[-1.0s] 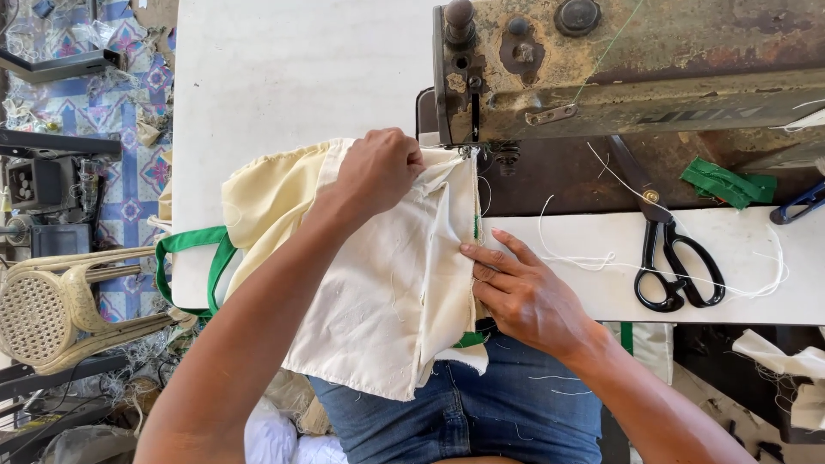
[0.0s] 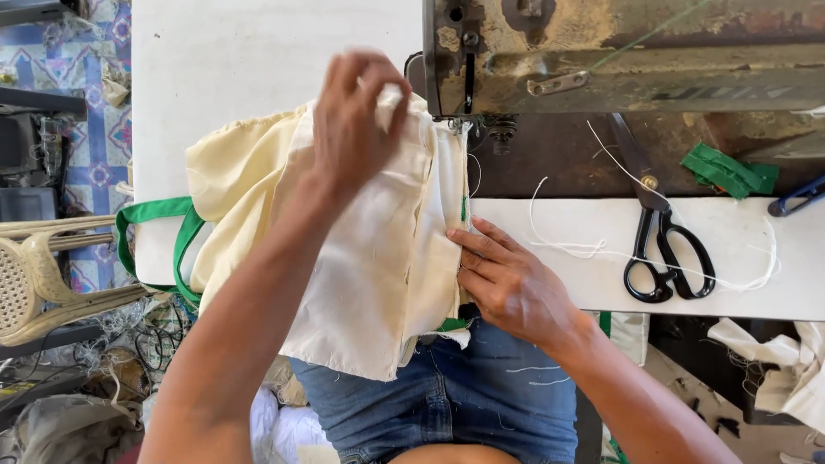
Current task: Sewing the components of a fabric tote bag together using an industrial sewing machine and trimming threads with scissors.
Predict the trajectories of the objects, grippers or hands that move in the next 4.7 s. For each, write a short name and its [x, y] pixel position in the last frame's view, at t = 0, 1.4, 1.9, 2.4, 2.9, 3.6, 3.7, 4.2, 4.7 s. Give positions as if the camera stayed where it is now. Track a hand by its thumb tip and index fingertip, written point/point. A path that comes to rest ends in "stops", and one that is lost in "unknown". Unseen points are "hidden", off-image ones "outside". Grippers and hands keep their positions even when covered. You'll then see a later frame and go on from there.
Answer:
cream fabric tote bag with green handles: [338, 235] [325, 229] [323, 224] [323, 224] [319, 204] [321, 204] [322, 204] [322, 203] [324, 175]
left hand: [409, 100]/[401, 99] [428, 205]/[443, 149] [429, 206]/[444, 140] [430, 204]/[448, 153] [439, 193]/[445, 159] [436, 209]/[444, 185] [436, 212]/[445, 187] [433, 219]/[443, 190] [432, 187]/[445, 153]
right hand: [457, 271]/[464, 276] [454, 274]/[455, 274] [452, 270]/[453, 272] [448, 269]/[450, 268] [452, 247]/[463, 260] [456, 256]/[462, 263] [454, 259]/[461, 262] [454, 261]/[454, 262] [455, 224]/[453, 227]

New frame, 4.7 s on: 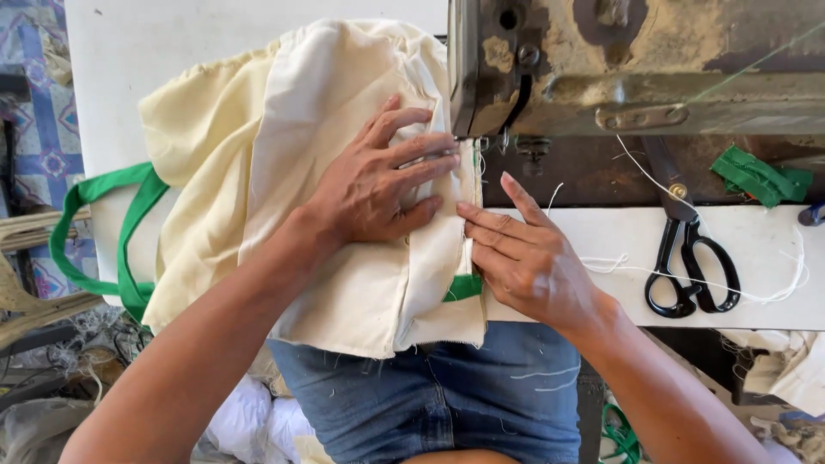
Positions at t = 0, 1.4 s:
cream fabric tote bag with green handles: [318, 183] [311, 212]
left hand: [442, 195]/[457, 157] [433, 349]/[443, 353]
right hand: [470, 238]/[466, 241] [457, 355]/[469, 356]

